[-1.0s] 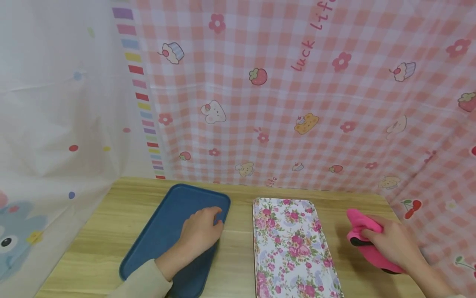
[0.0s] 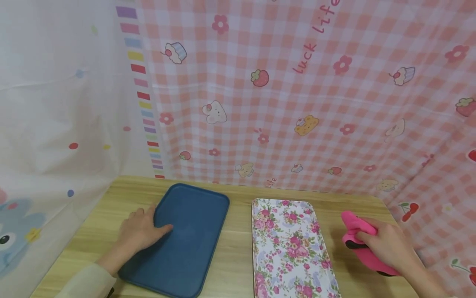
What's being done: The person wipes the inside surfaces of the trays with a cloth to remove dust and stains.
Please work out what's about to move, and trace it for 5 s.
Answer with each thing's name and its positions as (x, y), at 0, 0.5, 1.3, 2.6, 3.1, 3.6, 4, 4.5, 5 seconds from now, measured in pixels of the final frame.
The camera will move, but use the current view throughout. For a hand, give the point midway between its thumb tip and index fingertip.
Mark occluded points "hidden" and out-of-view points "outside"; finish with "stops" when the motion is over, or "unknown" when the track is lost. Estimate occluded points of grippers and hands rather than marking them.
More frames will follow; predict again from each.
blue rectangular tray: (177, 237) (177, 237) (180, 238) (190, 235) (200, 228) (217, 226) (232, 223) (247, 225) (260, 228)
pink cloth with black trim: (366, 243) (365, 243) (364, 244) (367, 244) (368, 241) (367, 240) (362, 235) (348, 222) (328, 211)
left hand: (165, 212) (155, 219) (157, 222) (166, 227) (173, 222) (189, 220) (202, 216) (216, 218) (228, 218)
right hand: (349, 221) (349, 222) (347, 223) (350, 222) (352, 220) (352, 218) (346, 213) (334, 204) (318, 196)

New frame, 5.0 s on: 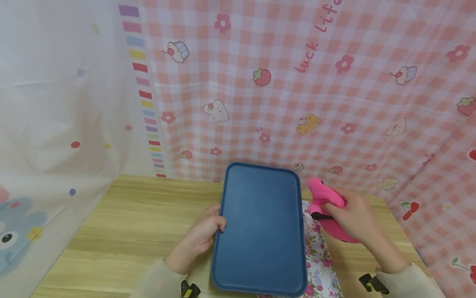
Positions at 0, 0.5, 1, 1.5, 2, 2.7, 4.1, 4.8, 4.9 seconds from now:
blue rectangular tray: (261, 227) (266, 228) (268, 226) (269, 227) (271, 230) (269, 229) (268, 225) stops
pink cloth with black trim: (329, 210) (310, 198) (302, 195) (300, 194) (284, 193) (260, 190) (255, 204) (281, 201) (283, 201)
left hand: (229, 217) (235, 217) (236, 219) (238, 219) (240, 222) (239, 221) (237, 219) stops
right hand: (319, 195) (302, 189) (294, 189) (292, 182) (276, 183) (251, 180) (246, 192) (271, 188) (274, 187)

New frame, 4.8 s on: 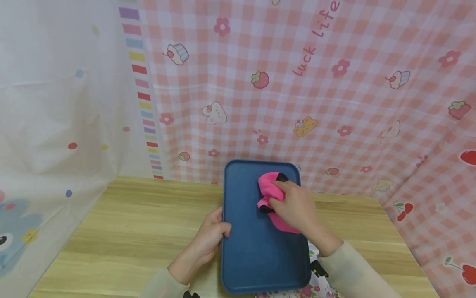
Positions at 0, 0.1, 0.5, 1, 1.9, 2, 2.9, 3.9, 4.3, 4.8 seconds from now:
pink cloth with black trim: (279, 202) (281, 202) (287, 204) (287, 208) (270, 212) (267, 212) (245, 215) (265, 222) (285, 220) (291, 226)
right hand: (269, 189) (272, 188) (278, 190) (278, 197) (259, 199) (257, 199) (235, 205) (254, 211) (273, 208) (280, 213)

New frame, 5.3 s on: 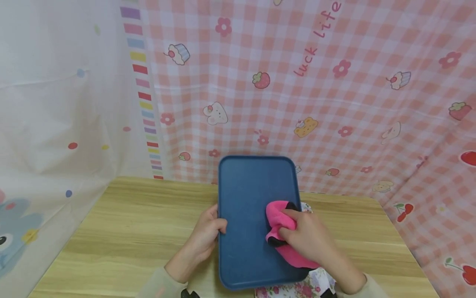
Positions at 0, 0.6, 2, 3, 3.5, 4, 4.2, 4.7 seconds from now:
pink cloth with black trim: (289, 233) (272, 239) (274, 242) (289, 248) (265, 256) (247, 267) (242, 269) (250, 261)
right hand: (277, 223) (260, 227) (262, 228) (275, 234) (253, 242) (238, 260) (235, 264) (239, 250)

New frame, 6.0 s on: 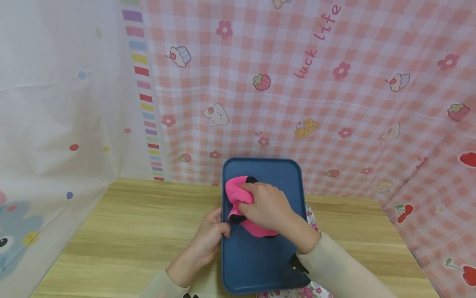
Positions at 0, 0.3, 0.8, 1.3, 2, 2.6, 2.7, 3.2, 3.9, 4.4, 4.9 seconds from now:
blue rectangular tray: (266, 223) (266, 224) (265, 224) (264, 223) (263, 222) (264, 222) (265, 223) (264, 222) (263, 221) (261, 220) (257, 216)
pink cloth with black trim: (248, 206) (251, 192) (263, 192) (269, 211) (275, 247) (276, 233) (277, 224) (278, 197) (287, 191) (290, 213) (292, 235)
right hand: (239, 197) (243, 183) (255, 182) (259, 200) (263, 237) (265, 222) (265, 213) (268, 190) (278, 183) (281, 204) (280, 223)

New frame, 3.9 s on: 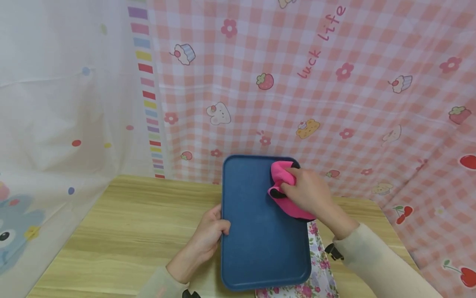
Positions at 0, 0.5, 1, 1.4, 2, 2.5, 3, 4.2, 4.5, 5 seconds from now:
blue rectangular tray: (264, 220) (262, 218) (258, 215) (255, 212) (252, 210) (241, 212) (221, 224) (202, 240) stops
pink cloth with black trim: (289, 190) (291, 212) (292, 234) (293, 249) (303, 264) (327, 261) (362, 240) (369, 242) (367, 244) (366, 246)
left hand: (233, 216) (231, 215) (227, 214) (225, 211) (222, 207) (211, 207) (190, 216) (178, 228) stops
right hand: (280, 182) (282, 203) (281, 222) (281, 236) (287, 248) (311, 239) (347, 219) (357, 224) (354, 227) (352, 231)

